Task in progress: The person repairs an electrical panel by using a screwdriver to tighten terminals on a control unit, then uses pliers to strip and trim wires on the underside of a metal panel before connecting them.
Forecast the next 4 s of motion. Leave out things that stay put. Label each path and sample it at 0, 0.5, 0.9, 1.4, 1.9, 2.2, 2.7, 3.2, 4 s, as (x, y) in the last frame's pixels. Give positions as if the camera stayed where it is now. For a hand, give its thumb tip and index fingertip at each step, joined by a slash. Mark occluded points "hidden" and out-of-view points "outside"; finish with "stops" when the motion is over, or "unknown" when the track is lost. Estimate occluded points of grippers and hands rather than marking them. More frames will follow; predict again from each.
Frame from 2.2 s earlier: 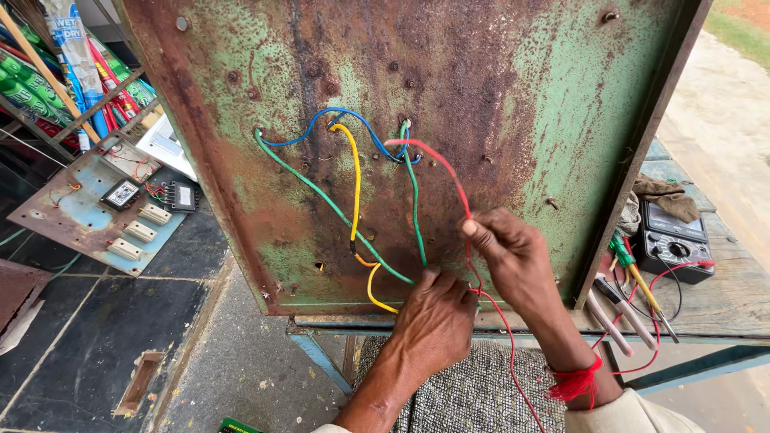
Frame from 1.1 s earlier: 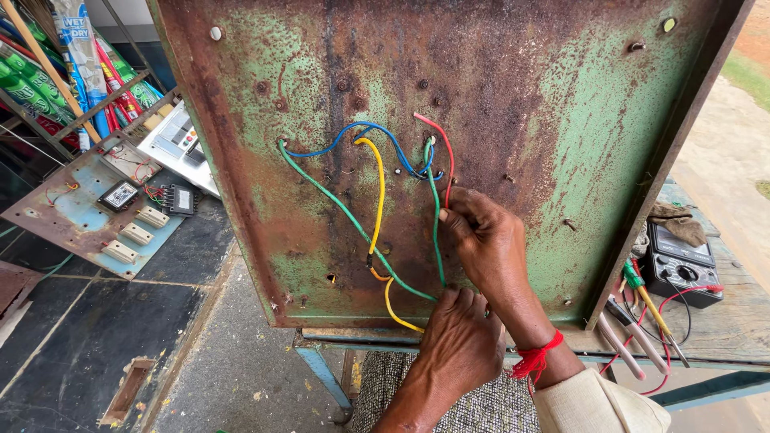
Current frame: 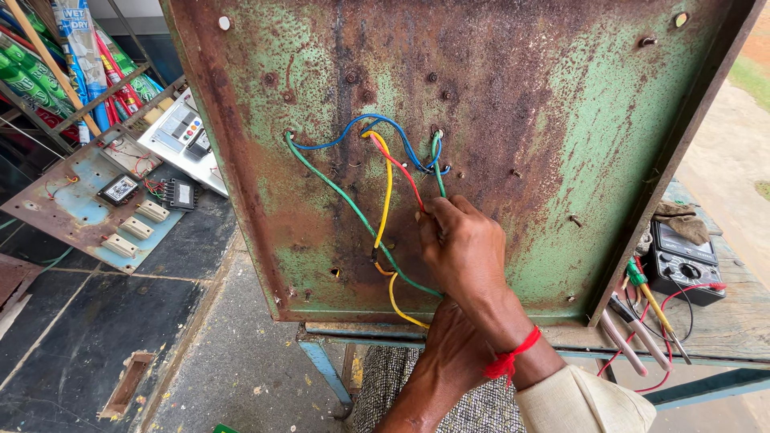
red electrical wire: (420, 204) (527, 297) (509, 340) (530, 345) (530, 348) (527, 347) (539, 355) (539, 350) (532, 352)
pliers with pale pink handles: (629, 327) (629, 327) (629, 327) (629, 327) (629, 327) (629, 327) (620, 318) (614, 313) (559, 322)
left hand: (512, 322)/(501, 307) (503, 317)/(494, 306) (505, 298)/(501, 270) (497, 302)/(494, 301) (498, 307)/(496, 302) (501, 307)/(499, 302) (494, 310)/(501, 296) (500, 307)/(500, 292) (491, 312)/(504, 291)
right hand: (425, 217)/(431, 214) (556, 277)/(548, 271) (501, 327)/(499, 310) (527, 304)/(530, 283) (533, 274)/(525, 289) (519, 277)/(513, 294) (592, 300)/(605, 297) (605, 334)/(621, 324) (556, 373)/(563, 322)

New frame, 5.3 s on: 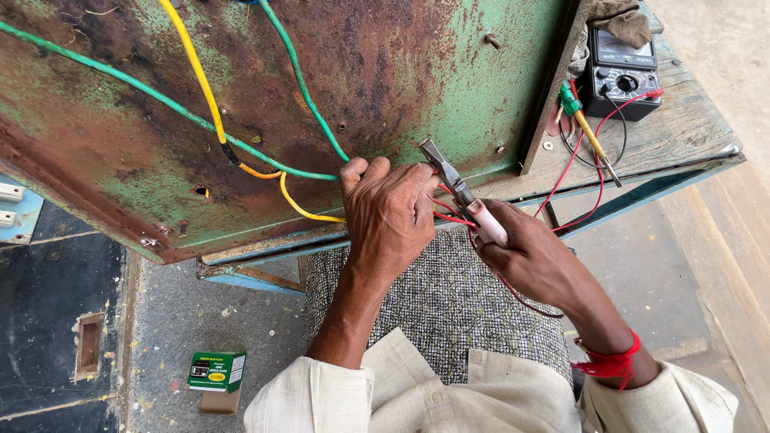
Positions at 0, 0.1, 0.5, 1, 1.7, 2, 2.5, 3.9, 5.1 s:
red electrical wire: (462, 223) (462, 224) (463, 224) (459, 224) (460, 230) (454, 238) (468, 235) (458, 229) (457, 229)
pliers with pale pink handles: (467, 198) (467, 199) (465, 199) (467, 200) (470, 205) (467, 214) (513, 183) (470, 200) (461, 203)
right hand: (476, 246)/(477, 224) (480, 249)/(476, 231) (475, 246)/(481, 231) (480, 254)/(470, 213) (477, 253)/(471, 231) (488, 262)/(460, 227) (527, 246)/(493, 199) (486, 256)/(472, 223) (460, 240)/(473, 205)

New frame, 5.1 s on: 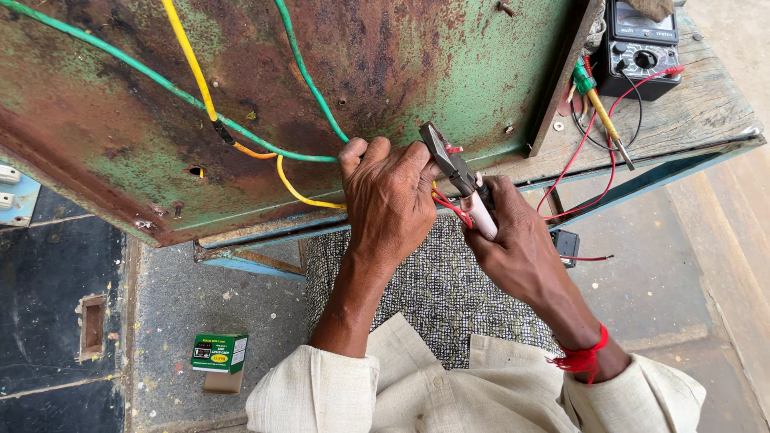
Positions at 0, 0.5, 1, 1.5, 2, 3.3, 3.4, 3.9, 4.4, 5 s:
pliers with pale pink handles: (467, 186) (466, 191) (473, 209) (481, 191) (463, 193) (496, 185) (489, 185) (467, 192) (476, 206) (469, 195)
right hand: (465, 225)/(480, 188) (463, 254)/(460, 211) (481, 258)/(453, 235) (480, 246)/(461, 207) (466, 249)/(463, 206) (482, 235)/(473, 195) (482, 240)/(477, 191) (471, 238)/(475, 189) (469, 244)/(467, 230) (472, 245)/(472, 184)

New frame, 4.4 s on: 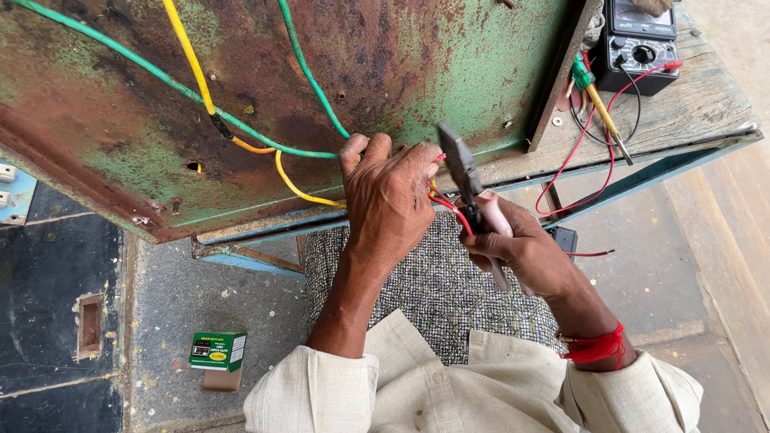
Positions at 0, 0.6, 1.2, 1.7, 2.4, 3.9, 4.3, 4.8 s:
red electrical wire: (462, 218) (468, 213) (463, 220) (456, 222) (464, 223) (523, 249) (443, 242) (441, 250)
pliers with pale pink handles: (478, 202) (471, 191) (471, 185) (468, 188) (472, 194) (459, 199) (462, 204) (468, 209)
right hand: (470, 240)/(469, 227) (473, 241)/(474, 180) (483, 218)/(496, 158) (474, 220)/(481, 173) (470, 243)/(472, 181) (434, 196)/(436, 180) (449, 226)/(434, 189) (447, 229)/(441, 200)

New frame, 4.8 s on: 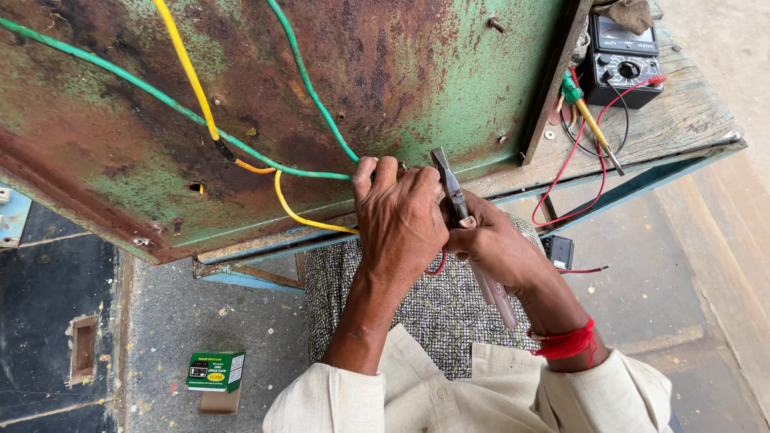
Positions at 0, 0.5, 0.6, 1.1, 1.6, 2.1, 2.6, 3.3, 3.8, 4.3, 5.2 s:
red electrical wire: (440, 265) (520, 258) (521, 255) (520, 252) (445, 184) (436, 255) (526, 255) (513, 252) (467, 186) (457, 181) (483, 204)
pliers with pale pink handles: (464, 224) (455, 226) (458, 226) (458, 224) (488, 213) (463, 221) (459, 220) (456, 229) (515, 211) (494, 227) (574, 140)
right hand: (445, 243)/(438, 215) (441, 221)/(447, 223) (439, 222)/(445, 221) (436, 221)/(434, 210) (471, 240)/(453, 201) (447, 245)/(433, 202) (437, 217)/(441, 209) (438, 210)/(436, 199) (493, 220)/(490, 183) (479, 221)/(459, 193) (550, 130)/(555, 117)

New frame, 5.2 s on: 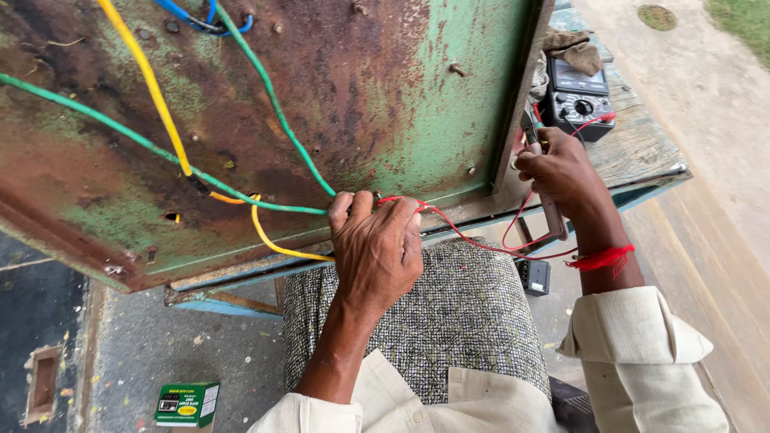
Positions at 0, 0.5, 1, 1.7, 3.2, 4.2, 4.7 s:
red electrical wire: (455, 229) (451, 225) (423, 203) (446, 221) (428, 205) (437, 208) (465, 232)
pliers with pale pink handles: (540, 168) (534, 171) (526, 176) stops
right hand: (518, 159)/(523, 147) (519, 143)/(521, 134) (440, 220)/(434, 205) (439, 226)/(446, 208) (436, 231)/(433, 209) (438, 218)/(436, 228) (605, 245)/(617, 245)

